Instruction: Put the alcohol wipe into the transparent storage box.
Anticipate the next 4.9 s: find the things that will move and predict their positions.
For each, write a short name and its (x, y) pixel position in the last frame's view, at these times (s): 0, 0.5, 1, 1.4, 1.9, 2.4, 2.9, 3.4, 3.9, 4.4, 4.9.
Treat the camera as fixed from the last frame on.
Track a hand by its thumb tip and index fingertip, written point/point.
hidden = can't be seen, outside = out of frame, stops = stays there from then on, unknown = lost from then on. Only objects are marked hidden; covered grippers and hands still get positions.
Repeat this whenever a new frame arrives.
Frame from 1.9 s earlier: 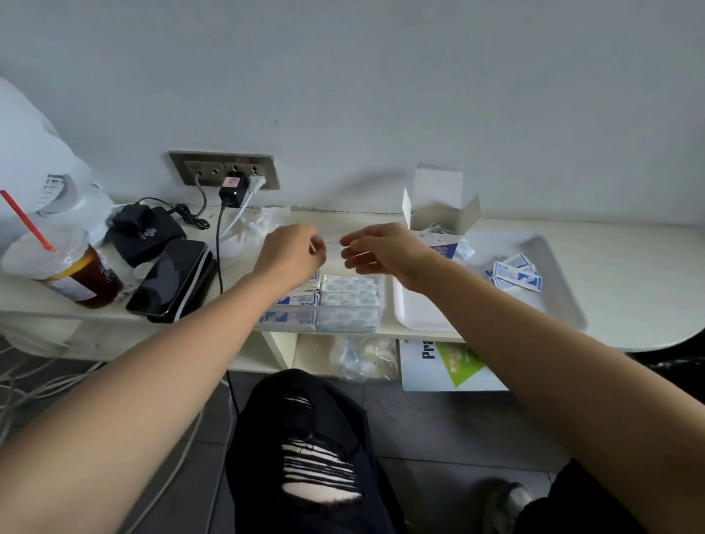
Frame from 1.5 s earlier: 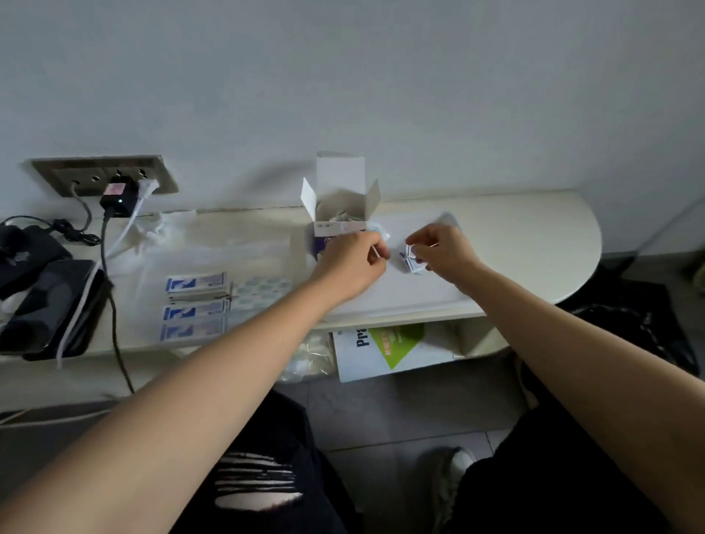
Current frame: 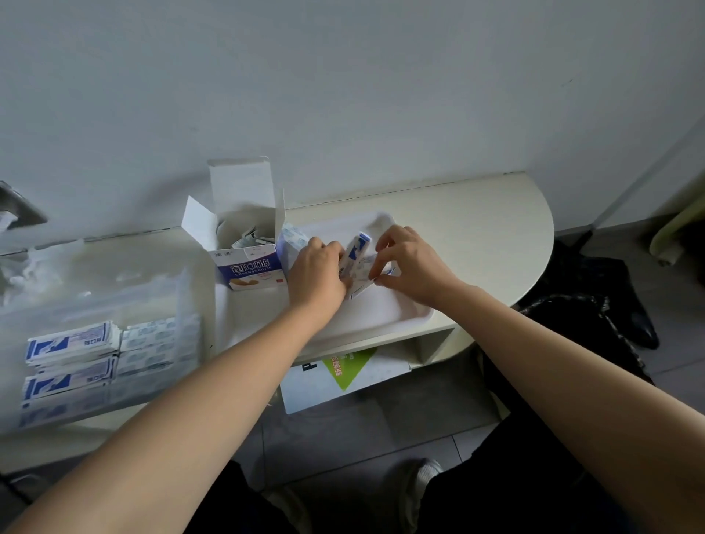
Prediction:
stack of blue and white wipe packets: (359, 264) (363, 268) (346, 298) (339, 298) (335, 300) (276, 285) (84, 328) (48, 383) (60, 373) (68, 373) (66, 375)
left hand: (346, 271)/(339, 253) (351, 262)/(355, 273) (320, 305)/(323, 294) (329, 300)/(334, 293) (321, 301)/(324, 296) (246, 278)/(262, 279) (44, 318)/(61, 317) outside outside outside (176, 284)/(188, 276)
right hand: (375, 281)/(372, 276) (371, 274)/(367, 263) (365, 301)/(361, 286) (353, 301)/(353, 291) (358, 302)/(357, 297) (302, 278)/(310, 277) (118, 320)/(128, 315) (81, 371)/(89, 360) (77, 368)/(110, 345) (89, 363)/(114, 349) (233, 269)/(237, 288)

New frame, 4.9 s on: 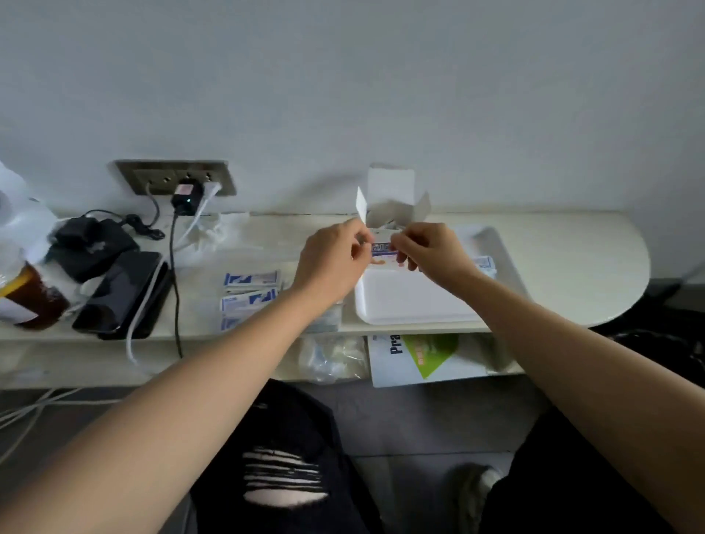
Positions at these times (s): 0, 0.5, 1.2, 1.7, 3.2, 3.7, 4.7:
stack of blue and white wipe packets: (483, 264) (461, 261) (457, 259) (460, 264) (465, 250) (462, 250) (431, 289)
left hand: (364, 240)/(369, 238) (454, 262)/(455, 245) (438, 261)/(453, 249) (448, 261)/(455, 248) (457, 255)/(458, 254) (461, 255)/(456, 248) (419, 290)/(417, 283)
right hand: (396, 239)/(394, 255) (473, 270)/(472, 254) (466, 263)/(465, 263) (476, 271)/(469, 270) (467, 256)/(469, 256) (467, 256)/(464, 258) (436, 294)/(435, 287)

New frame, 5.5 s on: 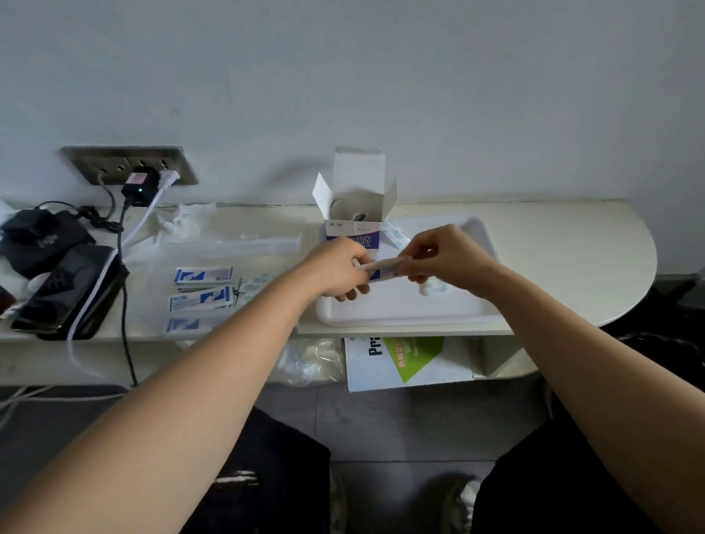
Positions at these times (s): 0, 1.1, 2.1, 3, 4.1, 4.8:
stack of blue and white wipe packets: (382, 266) (201, 299) (224, 299) (199, 299) stops
thin stack of blue and white wipe packets: hidden (426, 267) (426, 267) (442, 269) (459, 263) (452, 287)
left hand: (365, 272)/(372, 273) (146, 268)/(154, 268) (204, 295)/(210, 289) (419, 256)/(426, 247) (435, 268)/(435, 258) (418, 288)/(409, 282)
right hand: (398, 269)/(401, 267) (221, 305)/(229, 299) (238, 297)/(241, 293) (459, 262)/(454, 253) (459, 257)/(460, 258) (447, 290)/(442, 283)

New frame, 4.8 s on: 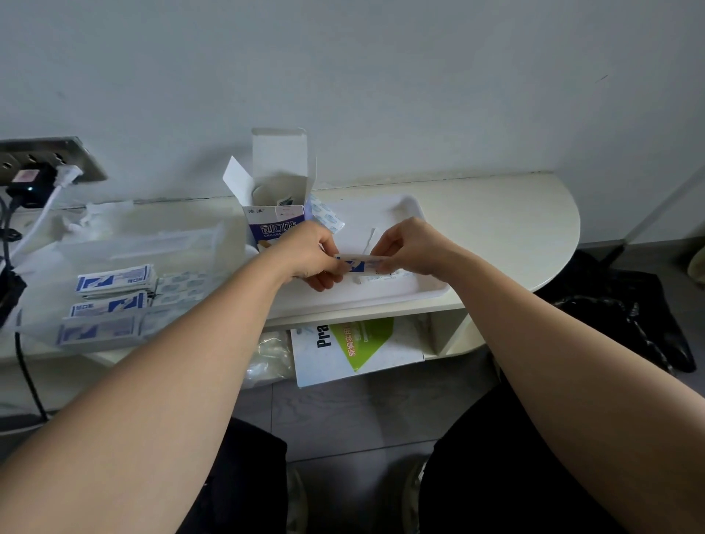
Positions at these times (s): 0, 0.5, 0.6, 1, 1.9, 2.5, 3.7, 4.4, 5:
thin stack of blue and white wipe packets: (361, 262) (333, 290) (326, 293) (320, 291) stops
pale patterned wipe packet: (377, 276) (377, 276) (373, 273) (372, 277) (416, 236) (401, 233) (392, 255) (408, 249) (352, 267)
single blue and white wipe packet: hidden hidden hidden hidden hidden hidden hidden (358, 254) (309, 284)
left hand: (349, 270)/(338, 265) (310, 287)/(308, 286) (301, 289)/(297, 295) (345, 257)/(341, 258) (365, 251)/(366, 244) (375, 260)/(358, 247) (354, 230)/(354, 243) (348, 251)/(347, 255) (310, 257)/(307, 264)
right hand: (379, 270)/(372, 264) (385, 273)/(374, 268) (389, 271)/(382, 257) (381, 283)/(381, 267) (429, 232)/(422, 222) (421, 234)/(408, 222) (392, 228)/(382, 227) (404, 215)/(383, 227) (372, 238)/(347, 244)

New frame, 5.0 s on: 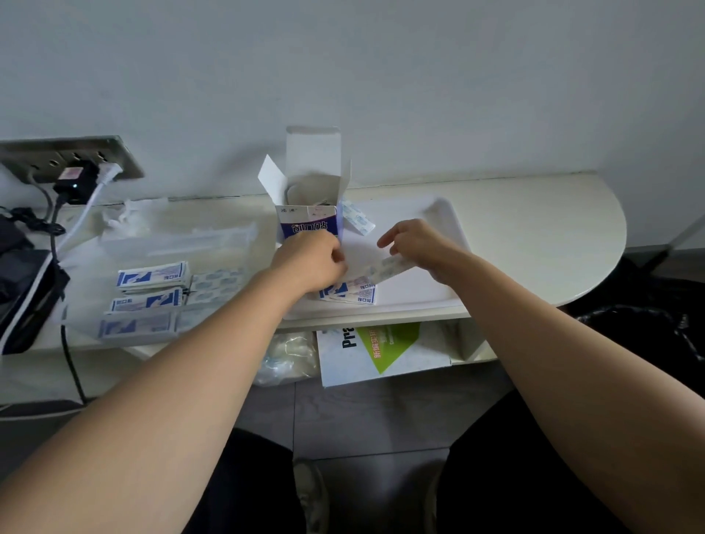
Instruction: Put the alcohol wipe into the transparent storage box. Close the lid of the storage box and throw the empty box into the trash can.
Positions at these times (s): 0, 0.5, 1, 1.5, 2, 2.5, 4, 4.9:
pale patterned wipe packet: (383, 270) (373, 288) (370, 287) (378, 281) (385, 273) (412, 267) (203, 253) (204, 283)
pale patterned wipe packet: (357, 218) (357, 218) (358, 222) (371, 233) (387, 269) (412, 267) (204, 250) (204, 281)
left hand: (342, 259)/(338, 265) (361, 267)/(344, 270) (375, 294)/(346, 278) (365, 300)/(349, 284) (355, 267)/(366, 264) (393, 266)/(394, 259) (191, 246)/(189, 248) (196, 269)/(187, 270)
right hand: (404, 241)/(379, 246) (374, 239)/(350, 239) (354, 227)/(372, 219) (391, 240)/(391, 245) (407, 267)/(406, 267) (436, 266)/(428, 262) (248, 252)/(246, 245) (244, 246)/(233, 242)

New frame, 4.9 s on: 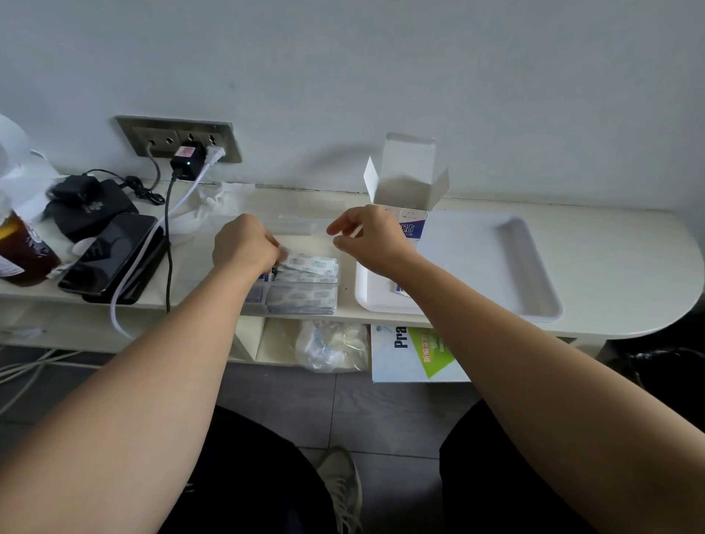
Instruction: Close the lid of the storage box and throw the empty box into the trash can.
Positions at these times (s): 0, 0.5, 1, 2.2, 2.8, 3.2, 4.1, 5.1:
blue and white cardboard box: (402, 205) (402, 205) (398, 214) (479, 220) (473, 212) (473, 191) (494, 201) (443, 183)
bunch of white wipe packets: hidden hidden hidden hidden hidden hidden (506, 245) (467, 242)
left hand: (288, 252)/(279, 252) (304, 252)/(295, 248) (330, 215)/(337, 222) (450, 251)/(457, 202) (445, 243)/(450, 195) (458, 225)/(450, 172) (493, 191)/(464, 148) (441, 179)/(415, 132)
right hand: (340, 237)/(329, 232) (335, 243)/(329, 236) (414, 232)/(406, 219) (486, 234)/(508, 234) (486, 230)/(513, 237) (510, 203)/(489, 219) (514, 224)/(502, 224) (470, 192)/(469, 203)

